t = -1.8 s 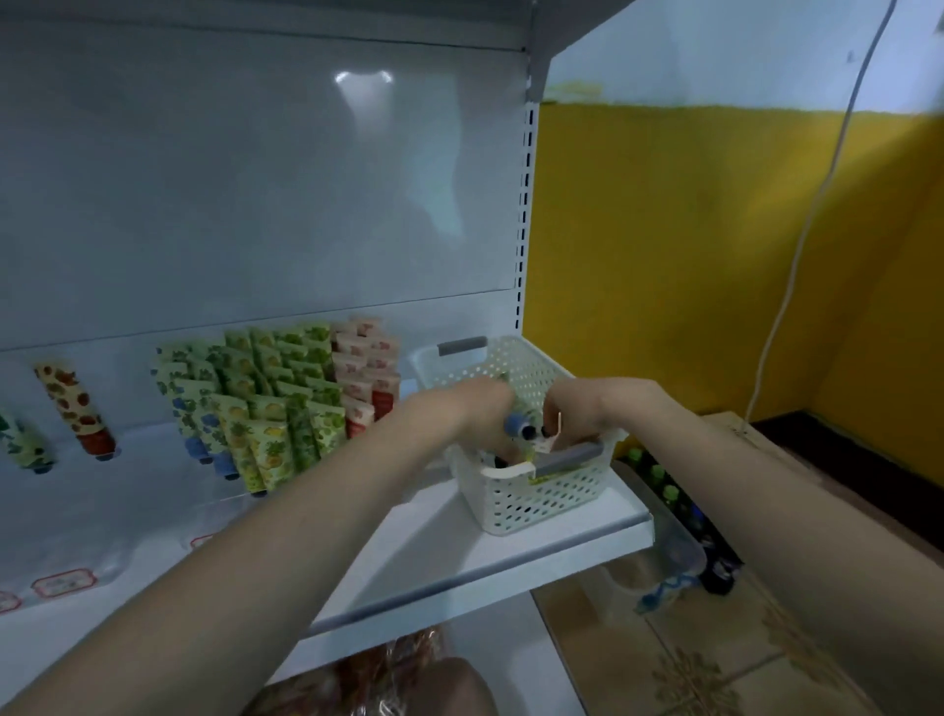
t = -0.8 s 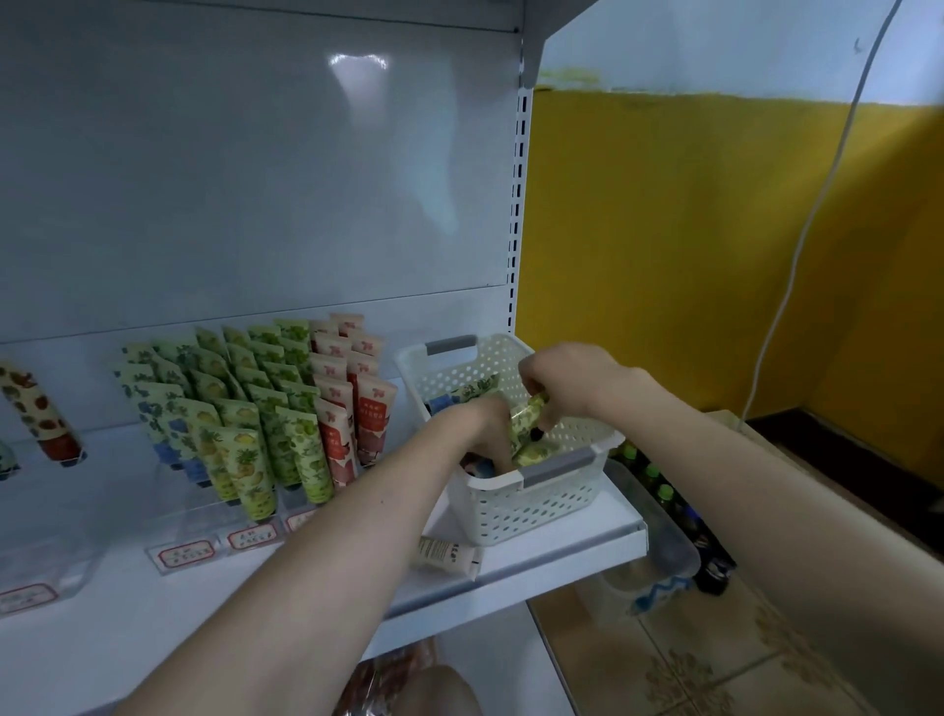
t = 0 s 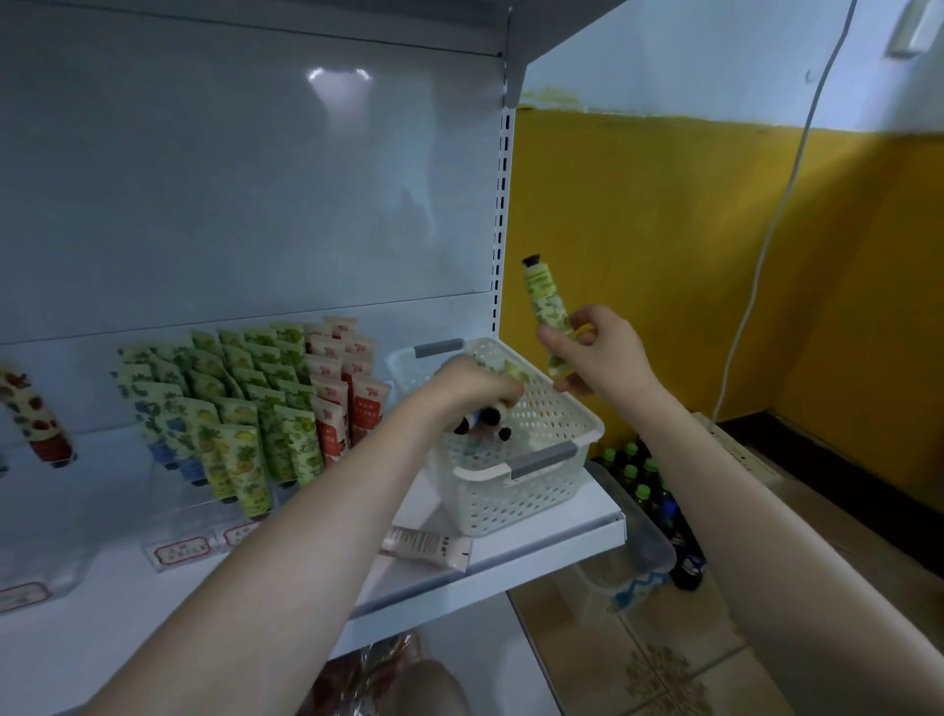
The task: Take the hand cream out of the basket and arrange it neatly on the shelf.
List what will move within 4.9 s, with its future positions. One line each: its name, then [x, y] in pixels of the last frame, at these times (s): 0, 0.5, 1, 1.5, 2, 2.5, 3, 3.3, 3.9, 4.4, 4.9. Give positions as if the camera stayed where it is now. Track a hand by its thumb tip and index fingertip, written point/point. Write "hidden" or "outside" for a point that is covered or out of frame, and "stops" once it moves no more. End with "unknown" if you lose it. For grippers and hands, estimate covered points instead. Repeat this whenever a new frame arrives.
green floral hand cream tube: [547, 307] [3, 530] hidden outside outside [8, 571] [19, 559] [6, 563] [63, 545] [74, 537] outside
yellow patterned hand cream tube: [501, 402] [206, 416] outside outside [57, 554] [81, 546] [84, 543] [97, 538] [119, 531] [114, 532] [110, 533]
blue floral hand cream tube: [466, 416] [164, 478] outside outside [26, 589] [49, 583] [50, 584] [65, 578] [84, 568] [79, 571] [74, 570]
left hand: [515, 396]/[498, 392] [245, 473]/[227, 459] outside outside [78, 551]/[64, 553] [109, 549]/[82, 557] [112, 551]/[85, 557] [117, 555]/[105, 551] [136, 548]/[117, 545] [136, 548]/[111, 547] [132, 549]/[106, 548]
right hand: [538, 324]/[562, 321] [341, 398]/[350, 367] [111, 571]/[43, 555] [115, 496]/[100, 488] [239, 412]/[268, 415] [278, 410]/[296, 438] [257, 399]/[277, 412] [252, 401]/[270, 411] [256, 408]/[283, 419] [264, 411]/[290, 417] [247, 383]/[263, 384]

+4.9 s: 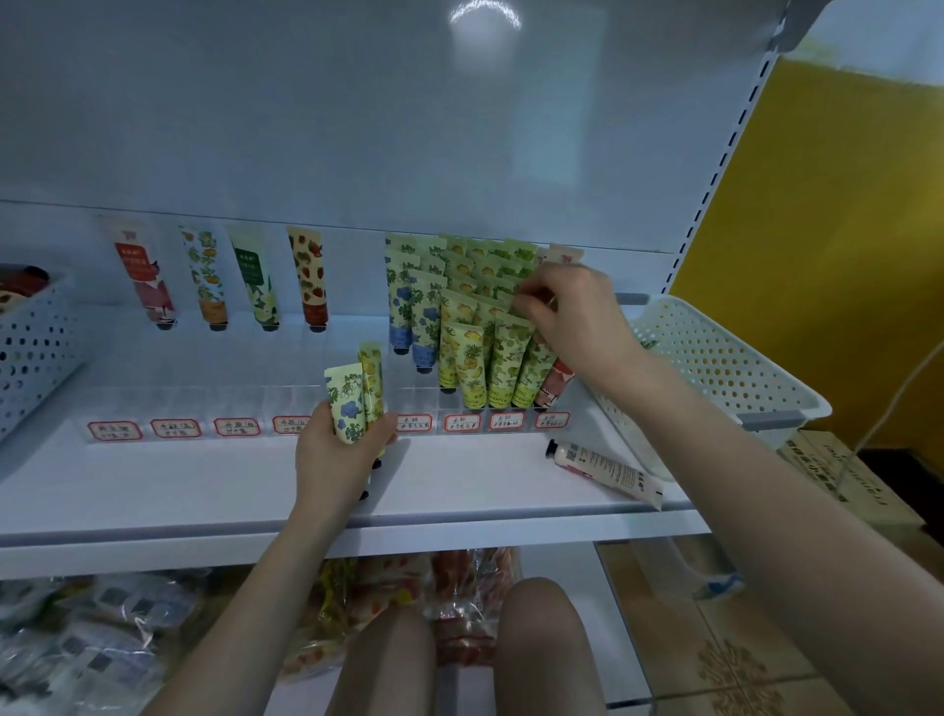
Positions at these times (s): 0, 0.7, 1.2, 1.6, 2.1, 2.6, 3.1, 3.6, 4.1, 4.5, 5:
yellow patterned hand cream tube: [373, 391] [372, 391] [371, 391] [380, 390] [452, 346] [454, 355] [455, 360] [453, 360] [455, 369] stops
blue floral hand cream tube: [348, 413] [347, 414] [346, 414] [344, 419] [345, 402] [336, 415] [340, 415] [334, 415] [393, 405] [421, 308] [399, 323]
left hand: [389, 409]/[368, 403] [390, 406]/[370, 404] [388, 407]/[367, 400] [391, 409]/[384, 391] [390, 401]/[375, 397] [371, 407]/[348, 422] [372, 406]/[350, 421] [372, 409]/[347, 420] [413, 414]/[406, 411] [374, 422]/[358, 399] [371, 460]/[361, 462]
right hand: [516, 286]/[518, 291] [507, 304]/[515, 321] [488, 310]/[497, 312] [481, 285]/[480, 290] [456, 301]/[462, 311] [456, 320]/[468, 327] [464, 321]/[476, 326] [453, 313]/[467, 300] [422, 318]/[426, 319] [425, 250]/[441, 259] [405, 269]/[425, 288]

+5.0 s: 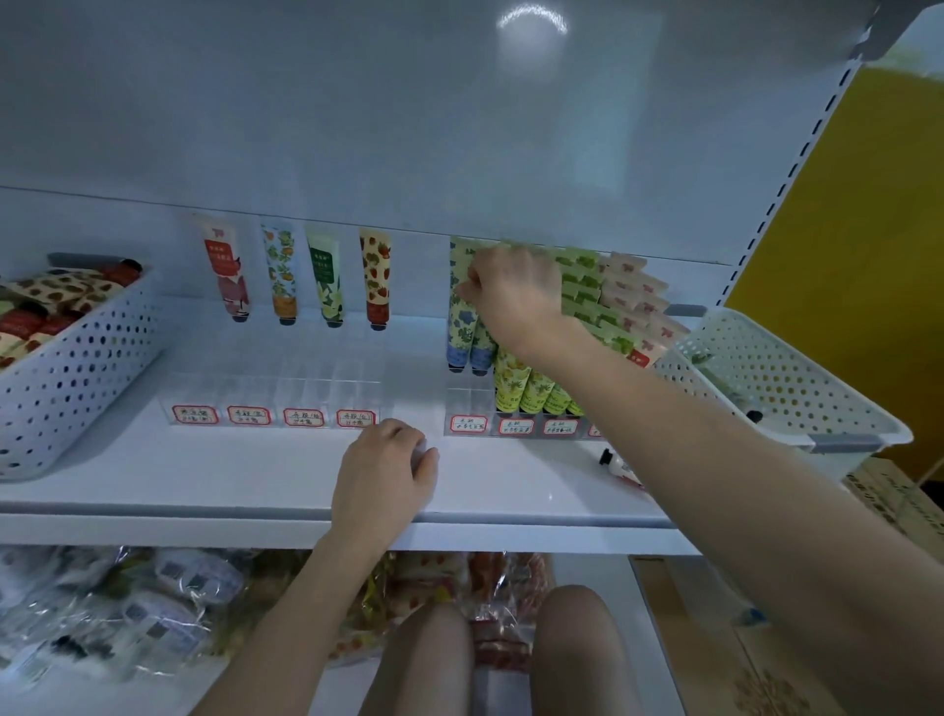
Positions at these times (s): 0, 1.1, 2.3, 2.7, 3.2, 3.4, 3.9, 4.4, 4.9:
pink and red hand cream tube: [622, 469] [622, 469] [681, 488] [674, 454] [715, 381] [694, 376] [679, 377] [677, 372] [689, 368]
left hand: [427, 458]/[417, 459] [427, 458]/[417, 463] [639, 467]/[640, 455] [611, 456]/[638, 442] [560, 469]/[544, 473] [561, 471]/[547, 471] [557, 470]/[545, 474] stops
right hand: [471, 273]/[491, 292] [458, 273]/[482, 289] [710, 426]/[700, 427] [673, 443]/[668, 421] [711, 347]/[708, 366] [686, 345]/[686, 357] [662, 341]/[659, 331] [652, 349]/[658, 326] [650, 351]/[656, 333]

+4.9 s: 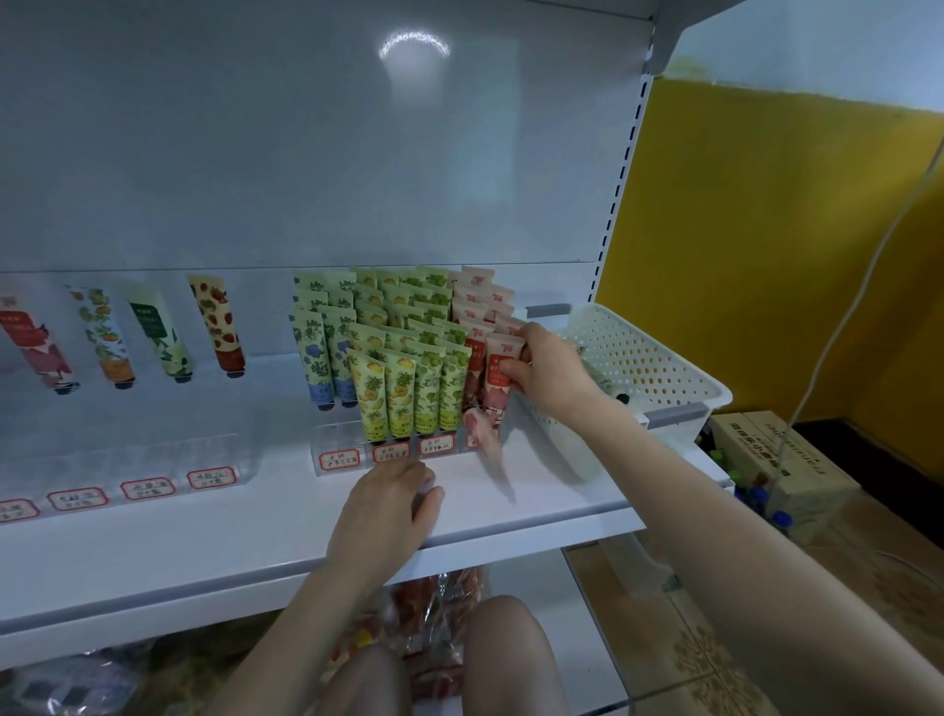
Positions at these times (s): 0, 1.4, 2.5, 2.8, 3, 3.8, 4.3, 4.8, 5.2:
pink and red hand cream tube: [500, 375] [471, 401] [471, 401] [471, 401] [471, 401] [495, 378] [501, 381] [505, 378] [501, 367]
pink and red hand cream tube: [485, 441] [484, 445] [469, 384] [471, 384] [471, 385] [475, 375] stops
left hand: [436, 487]/[427, 500] [437, 488]/[428, 496] [435, 486]/[424, 497] [435, 485]/[425, 496] [434, 485]/[422, 497] [435, 489]/[428, 497] [433, 494]/[428, 498] [435, 486]/[426, 496] [450, 483]/[447, 475]
right hand: [505, 357]/[512, 339] [487, 440]/[478, 416] [485, 343]/[488, 357] [481, 343]/[485, 350] [482, 344]/[487, 342] [497, 389]/[495, 386] [501, 390]/[497, 385] [498, 396]/[500, 394] [524, 389]/[515, 398]

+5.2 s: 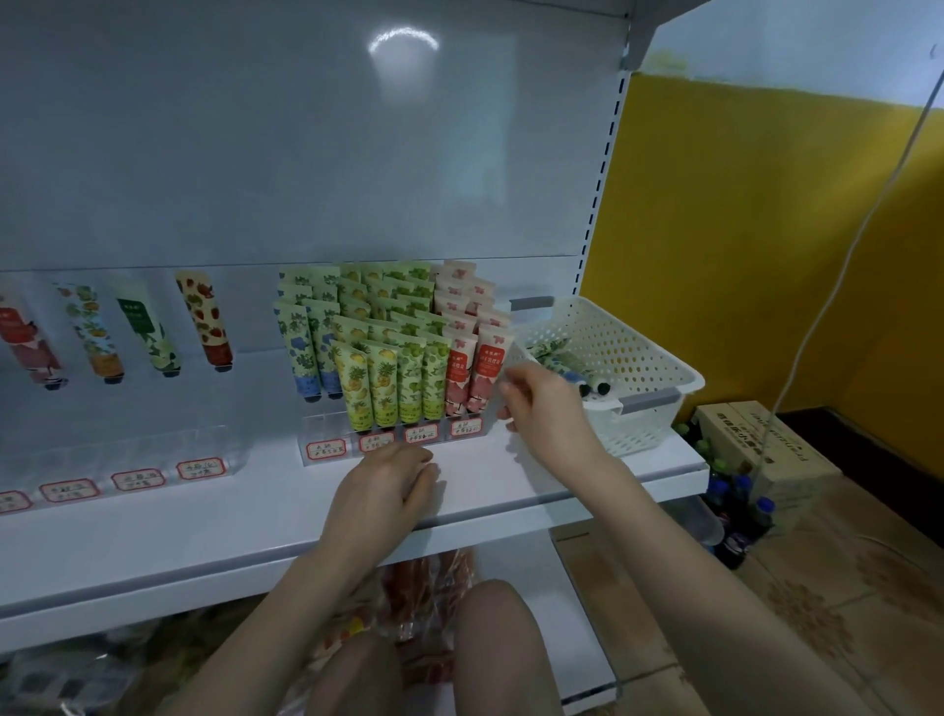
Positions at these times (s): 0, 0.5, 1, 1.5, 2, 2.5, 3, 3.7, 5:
blue floral hand cream tube: hidden [604, 374] [588, 381] [597, 377] [613, 356] [619, 333] [663, 271] [558, 308] [309, 333]
blue floral hand cream tube: hidden hidden hidden [555, 396] [555, 396] [570, 390] [585, 384] [387, 417] [165, 460]
pair of blue floral hand cream tubes: hidden [584, 372] [559, 387] [537, 383] [544, 371] [569, 351] [595, 329] [328, 375] [115, 431]
left hand: [433, 469]/[430, 463] [569, 326]/[565, 335] [573, 368]/[544, 353] [563, 371]/[550, 371] [553, 367]/[550, 362] [553, 401]/[541, 399] [575, 360]/[577, 354] [392, 398]/[351, 359] [192, 436]/[138, 413]
right hand: [503, 377]/[495, 386] [627, 350]/[627, 363] [595, 363]/[589, 370] [589, 374]/[596, 369] [607, 358]/[616, 354] [616, 358]/[631, 352] [650, 309]/[665, 286] [512, 339]/[533, 315] [304, 330]/[323, 291]

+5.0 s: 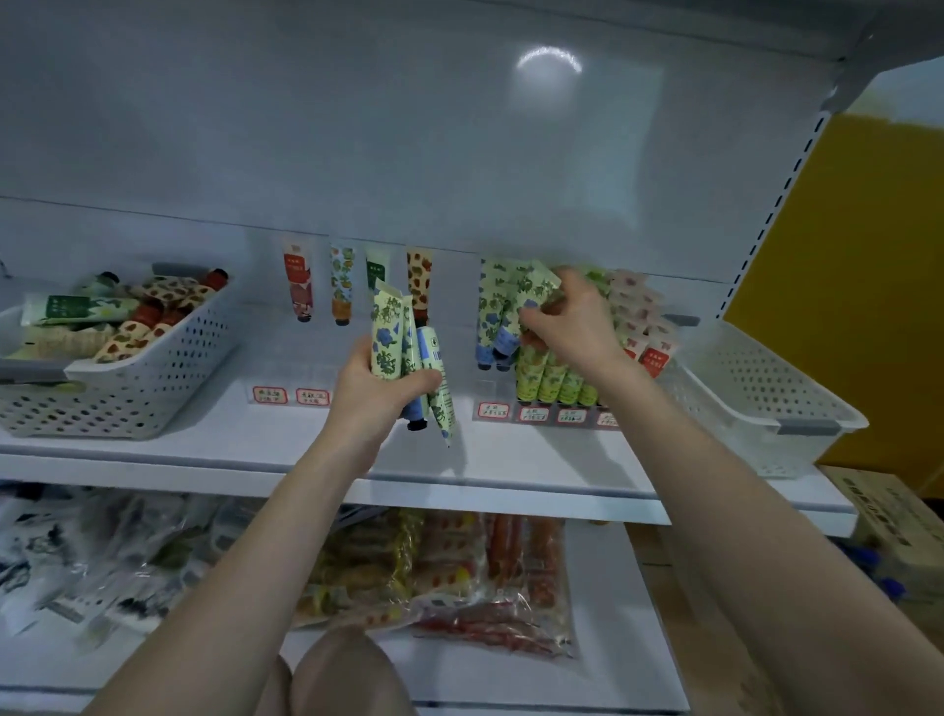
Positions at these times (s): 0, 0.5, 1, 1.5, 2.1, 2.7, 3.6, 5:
blue floral hand cream tube: [522, 310] [503, 323] [508, 339] [507, 338] [500, 353] stops
blue floral hand cream tube: [435, 381] [437, 377] [448, 381] [448, 379] [448, 363] [446, 313] [485, 336] [485, 334]
pair of blue floral hand cream tubes: [397, 354] [404, 361] [415, 362] [414, 360] [412, 349] [382, 340] [383, 374] [407, 369]
left hand: [438, 370]/[412, 345] [440, 375]/[421, 352] [449, 379]/[432, 358] [451, 378]/[437, 359] [454, 365]/[440, 343] [419, 329]/[412, 322] [416, 368]/[409, 357] [438, 378]/[422, 346]
right hand: [521, 306]/[535, 278] [512, 305]/[514, 300] [516, 291]/[523, 298] [505, 301]/[524, 318] [454, 305]/[455, 320] [468, 321]/[470, 325] [514, 355]/[507, 334] [476, 278]/[491, 280]

